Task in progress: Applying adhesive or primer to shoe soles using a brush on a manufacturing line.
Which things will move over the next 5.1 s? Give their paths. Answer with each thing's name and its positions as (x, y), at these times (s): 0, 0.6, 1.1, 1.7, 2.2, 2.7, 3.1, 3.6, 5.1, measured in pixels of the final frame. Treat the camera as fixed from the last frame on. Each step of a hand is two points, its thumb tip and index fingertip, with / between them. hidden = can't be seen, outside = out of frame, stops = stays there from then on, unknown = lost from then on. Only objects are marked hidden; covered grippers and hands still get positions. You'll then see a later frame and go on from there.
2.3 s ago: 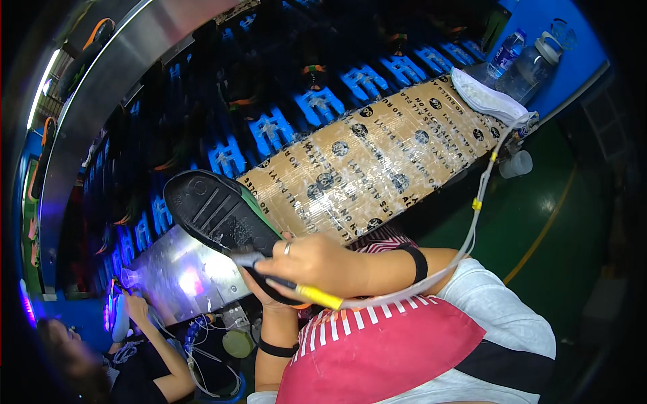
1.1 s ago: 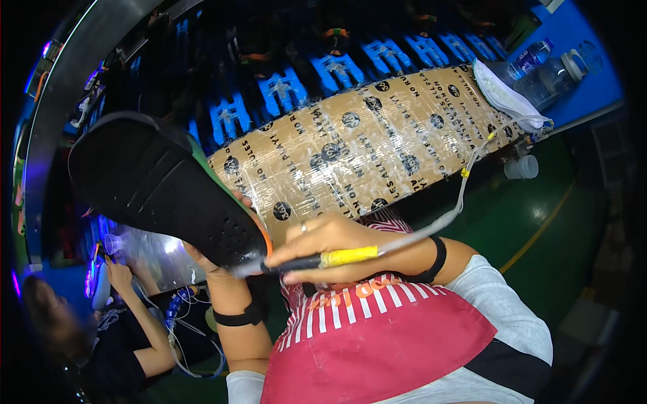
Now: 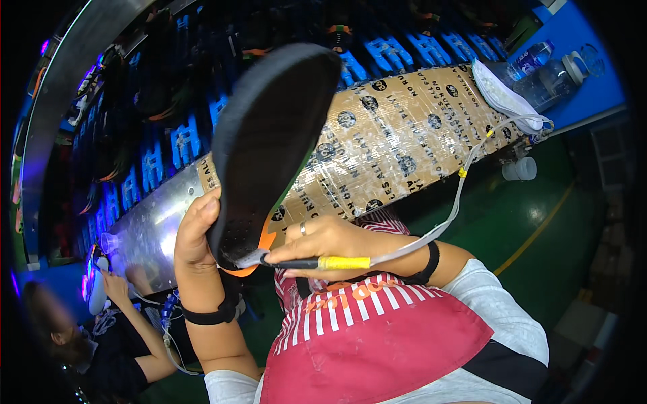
black shoe sole with orange and green trim: (268, 157) (283, 171) (276, 169) (226, 204) (258, 210) hidden hidden hidden hidden
tube-fed glue brush with black and yellow handle: (301, 263) (305, 256) (303, 252) (340, 177) (324, 180) (273, 183) (285, 171) (270, 178) (270, 247)
left hand: (204, 202)/(237, 181) (237, 194)/(258, 184) (231, 183)/(255, 178) (182, 229)/(215, 193) (230, 232)/(271, 201) unknown
right hand: (292, 272)/(271, 259) (296, 269)/(274, 258) (300, 268)/(280, 252) (338, 186)/(323, 167) (303, 184)/(296, 172) (265, 183)/(268, 166) (271, 177)/(272, 155) (258, 189)/(258, 165) (258, 251)/(251, 227)

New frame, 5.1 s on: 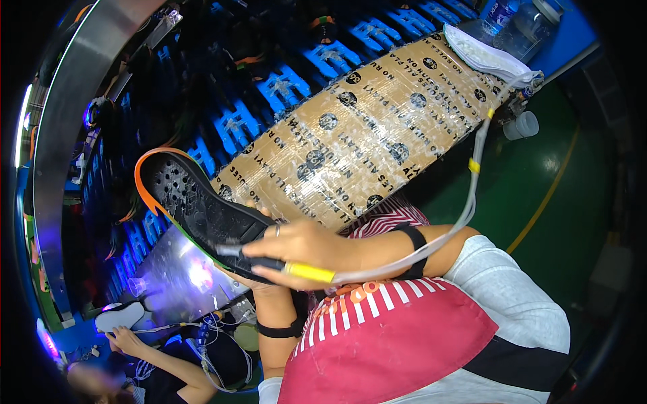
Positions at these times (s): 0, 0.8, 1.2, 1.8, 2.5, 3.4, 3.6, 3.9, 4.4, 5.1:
black shoe sole with orange and green trim: hidden (187, 226) (178, 222) (226, 192) (282, 223) (268, 234) (266, 231) (268, 217) (293, 209) (269, 210)
tube-fed glue brush with black and yellow handle: (271, 265) (285, 283) (296, 283) (305, 282) (308, 285) (322, 264) (325, 268) (325, 267) (329, 198) (318, 209)
right hand: (261, 271)/(249, 250) (281, 297)/(261, 284) (294, 300)/(269, 289) (302, 283)/(281, 282) (316, 283)/(290, 289) (329, 265)/(305, 267) (330, 270)/(311, 268) (324, 270)/(306, 269) (323, 210)/(312, 200) (310, 217)/(298, 198)

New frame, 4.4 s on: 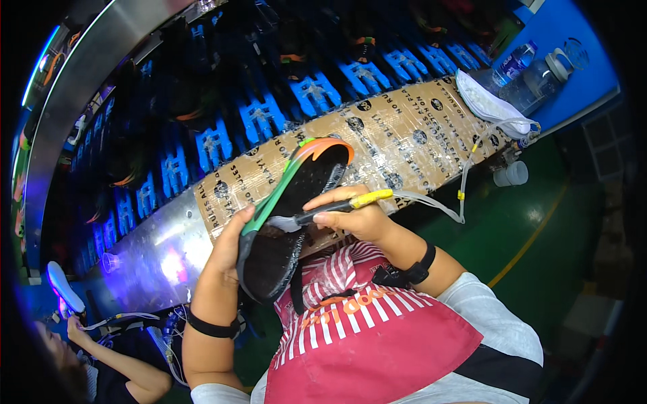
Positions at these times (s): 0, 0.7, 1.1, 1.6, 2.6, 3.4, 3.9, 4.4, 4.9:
black shoe sole with orange and green trim: (288, 214) (263, 212) (232, 216) (209, 212) (26, 245) hidden hidden hidden hidden
tube-fed glue brush with black and yellow handle: (326, 210) (315, 217) (351, 151) (361, 145) (356, 146) (357, 153) (360, 157) (351, 157) (346, 159)
left hand: (251, 205)/(278, 207) (227, 222)/(258, 209) (202, 264)/(225, 240) (215, 267)/(173, 259) unknown
right hand: (318, 220)/(309, 209) (305, 224)/(298, 203) (351, 153)/(343, 143) (366, 145)/(355, 138) (365, 145)/(355, 137) (358, 152)/(353, 144) (357, 157)/(353, 148) (350, 158)/(345, 149) (343, 159)/(337, 150)

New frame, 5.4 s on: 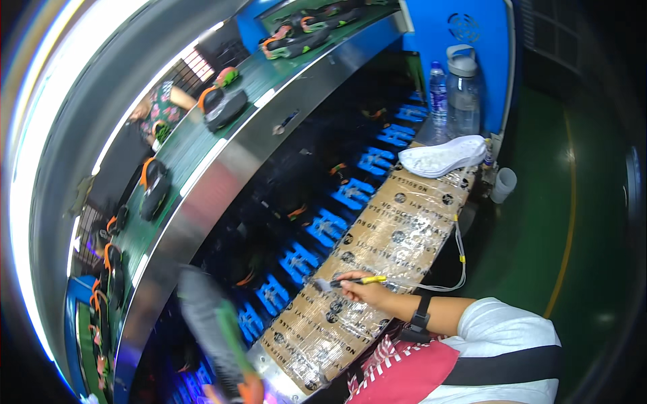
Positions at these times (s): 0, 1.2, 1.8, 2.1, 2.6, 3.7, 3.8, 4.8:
black shoe sole with orange and green trim: (217, 333) (317, 351) (320, 348) (284, 354) (307, 340) (281, 355) (279, 356) (246, 370)
tube-fed glue brush with black and yellow handle: (349, 282) (345, 283) (359, 281) (345, 309) (312, 369) (328, 392) (329, 394) (342, 393)
left hand: outside (336, 383)/(336, 378) (318, 367)/(339, 350) (285, 370)/(312, 345) (315, 366)/(332, 344) (292, 379)/(310, 352) (290, 382)/(308, 352) (259, 388)/(276, 360)
right hand: (343, 284)/(337, 281) (341, 281)/(336, 278) (358, 282)/(350, 277) (341, 316)/(330, 311) (312, 368)/(303, 360) (325, 391)/(310, 387) (325, 395)/(311, 392) outside/(325, 402)

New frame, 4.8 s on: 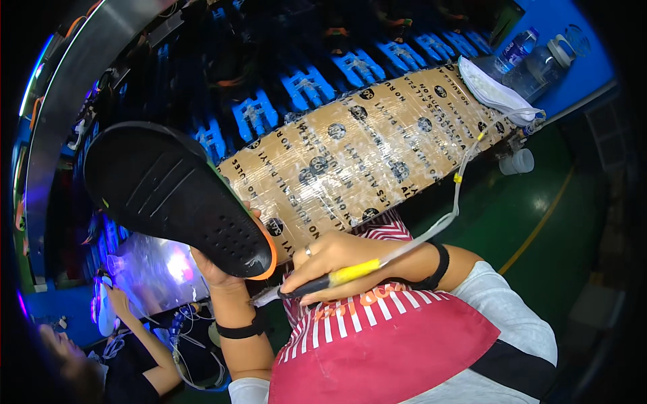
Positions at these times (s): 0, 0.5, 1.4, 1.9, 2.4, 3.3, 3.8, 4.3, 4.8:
black shoe sole with orange and green trim: (180, 200) (234, 170) (292, 183) (301, 188) (203, 215) (268, 226) (263, 233) (259, 231) (250, 222)
tube-fed glue brush with black and yellow handle: (315, 284) (312, 274) (327, 275) (316, 260) (345, 200) (299, 185) (279, 209) (263, 210) (255, 234)
left hand: (187, 240)/(226, 199) (204, 223)/(233, 201) (242, 204)/(265, 206) (250, 204)/(271, 211) (188, 233)/(198, 196) (242, 256)/(285, 222) (246, 260)/(281, 227) (245, 261)/(279, 227) (235, 253)/(268, 218)
right hand: (312, 304)/(286, 292) (305, 283)/(284, 272) (316, 283)/(295, 277) (310, 276)/(292, 266) (338, 213)/(326, 193) (282, 187)/(284, 169) (262, 216)/(263, 195) (252, 220)/(248, 201) (251, 248)/(246, 231)

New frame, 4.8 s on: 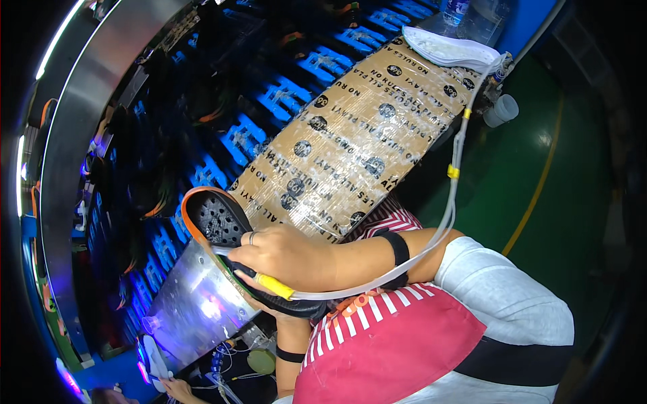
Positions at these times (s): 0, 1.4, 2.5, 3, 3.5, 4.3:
black shoe sole with orange and green trim: (248, 258) (185, 264) (228, 226) (274, 244) (270, 256) (278, 234)
tube-fed glue brush with black and yellow handle: (248, 271) (286, 294) (306, 305) (324, 307) (318, 294) (317, 225)
left hand: (242, 288)/(262, 249) (200, 279)/(210, 241) (184, 272)/(211, 235) (231, 245)/(250, 235) (232, 248)/(252, 242) (239, 244)/(265, 233)
right hand: (248, 284)/(239, 270) (279, 314)/(258, 299) (307, 313)/(291, 310) (326, 302)/(305, 309) (323, 292)/(304, 299) (309, 234)/(300, 225)

